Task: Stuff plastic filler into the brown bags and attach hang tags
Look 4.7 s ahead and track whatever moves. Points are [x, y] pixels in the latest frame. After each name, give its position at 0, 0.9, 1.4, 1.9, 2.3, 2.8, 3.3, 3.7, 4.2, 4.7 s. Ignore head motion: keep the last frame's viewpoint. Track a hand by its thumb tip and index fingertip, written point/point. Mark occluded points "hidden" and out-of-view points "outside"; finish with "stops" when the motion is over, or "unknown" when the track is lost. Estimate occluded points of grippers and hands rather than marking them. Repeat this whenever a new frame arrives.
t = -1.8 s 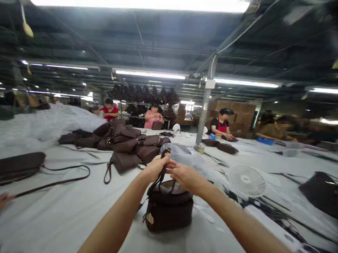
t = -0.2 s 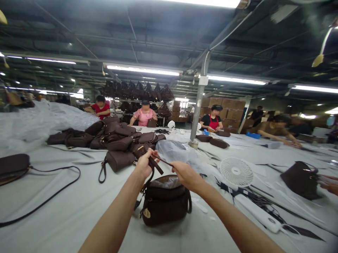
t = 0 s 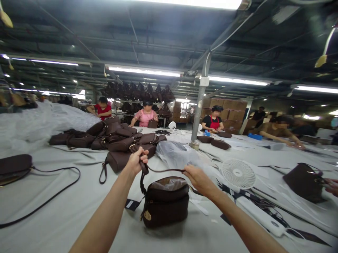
brown handbag with long strap: [166, 204] [168, 199] [169, 198] [171, 197] [173, 200] [168, 202] [164, 204] stops
white paper strip: [199, 207] [199, 207] [212, 205] [225, 203] [236, 201] [220, 202] [177, 181] [173, 189] [172, 180] [172, 173]
left hand: [146, 146]/[145, 151] [176, 173]/[172, 172] [169, 168]/[160, 172] [169, 166]/[160, 173] [172, 169]/[163, 176] [170, 169]/[162, 174] [169, 168]/[163, 171] [170, 177]/[170, 178] [173, 177]/[174, 168] [170, 163]/[175, 169]
right hand: [182, 171]/[182, 176] [177, 163]/[175, 160] [204, 208]/[205, 205] [218, 204]/[220, 207] [226, 203]/[227, 202] [208, 195]/[211, 199] [179, 179]/[179, 184] [169, 172]/[168, 168] [170, 163]/[171, 163] [170, 174]/[171, 172]

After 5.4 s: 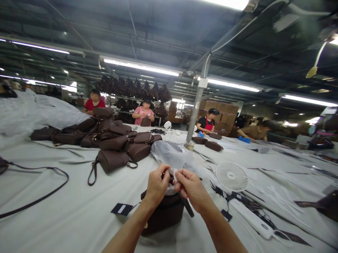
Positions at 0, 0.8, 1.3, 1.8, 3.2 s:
white paper strip: [173, 174] [175, 178] [174, 178] [170, 181] [165, 163]
left hand: [168, 171]/[172, 172] [170, 178]/[174, 181] [169, 178]/[173, 180] [167, 176]/[168, 176] [165, 173]/[167, 158]
right hand: [175, 171]/[174, 179] [171, 177]/[173, 181] [174, 173]/[171, 173] [172, 162]/[171, 162] [169, 177]/[167, 170]

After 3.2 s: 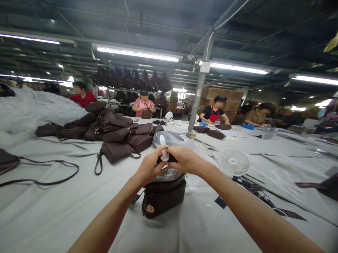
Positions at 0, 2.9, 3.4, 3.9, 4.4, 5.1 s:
brown handbag with long strap: [164, 194] [173, 192] [173, 189] [172, 189] [169, 186] [165, 189]
white paper strip: [164, 152] hidden [179, 174] hidden hidden hidden
left hand: [164, 161]/[166, 147] [165, 195]/[165, 195] [177, 179]/[181, 178] [160, 167]/[163, 168] [184, 191]/[187, 195] [181, 191]/[182, 191]
right hand: [169, 165]/[167, 159] [162, 187]/[163, 186] [188, 177]/[184, 175] [181, 179]/[178, 160] [188, 183]/[187, 184] [183, 201]/[184, 181]

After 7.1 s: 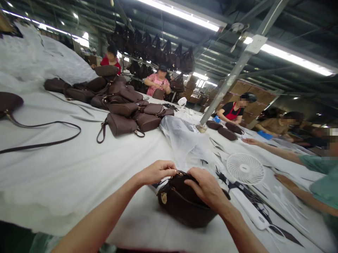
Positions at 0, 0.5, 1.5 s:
brown handbag with long strap: [186, 202] [186, 196] [195, 205]
left hand: [175, 175]/[176, 178] [178, 182]/[183, 176] [195, 201]/[196, 191]
right hand: [187, 180]/[188, 181] [187, 187]/[180, 173] [200, 192]/[199, 192]

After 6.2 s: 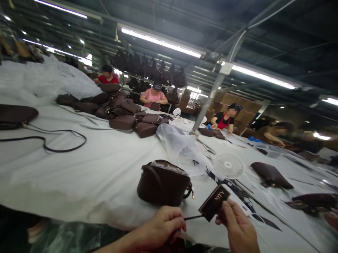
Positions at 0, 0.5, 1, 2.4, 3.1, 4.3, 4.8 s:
brown handbag with gold charm: [164, 183] [164, 183] [162, 183] [164, 181] [168, 183] [170, 180] [172, 182]
black hang tag with cord: [214, 203] [146, 211] [183, 228] hidden hidden hidden hidden
left hand: [186, 224]/[184, 233] [140, 207]/[136, 217] [146, 179]/[149, 156] [150, 169]/[153, 169] [150, 162]/[153, 160] [155, 159]/[155, 160] [161, 158]/[160, 157]
right hand: [220, 203]/[216, 201] [140, 214]/[140, 199] [188, 204]/[188, 216] [156, 155]/[155, 160] [159, 154]/[160, 159] [157, 156]/[156, 159] [160, 153]/[159, 155]

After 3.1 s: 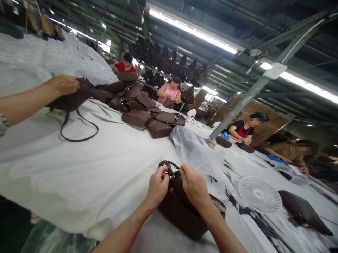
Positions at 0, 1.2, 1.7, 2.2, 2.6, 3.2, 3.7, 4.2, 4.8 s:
brown handbag with gold charm: [187, 207] [193, 207] [196, 210] [201, 218] [196, 205] [189, 195] [190, 206] [185, 207] [186, 205]
left hand: [167, 175]/[172, 174] [177, 176]/[176, 175] [185, 176]/[184, 173] [185, 177]/[182, 169] [186, 180]/[181, 165] [191, 186]/[186, 162] [179, 177]/[178, 179] [162, 196]/[163, 197] [168, 184]/[168, 182]
right hand: [181, 168]/[180, 174] [179, 171]/[176, 174] [181, 167]/[179, 169] [189, 166]/[184, 167] [182, 169]/[177, 172] [186, 172]/[180, 175] [194, 197]/[193, 180] [194, 194]/[194, 186] [194, 195]/[193, 186]

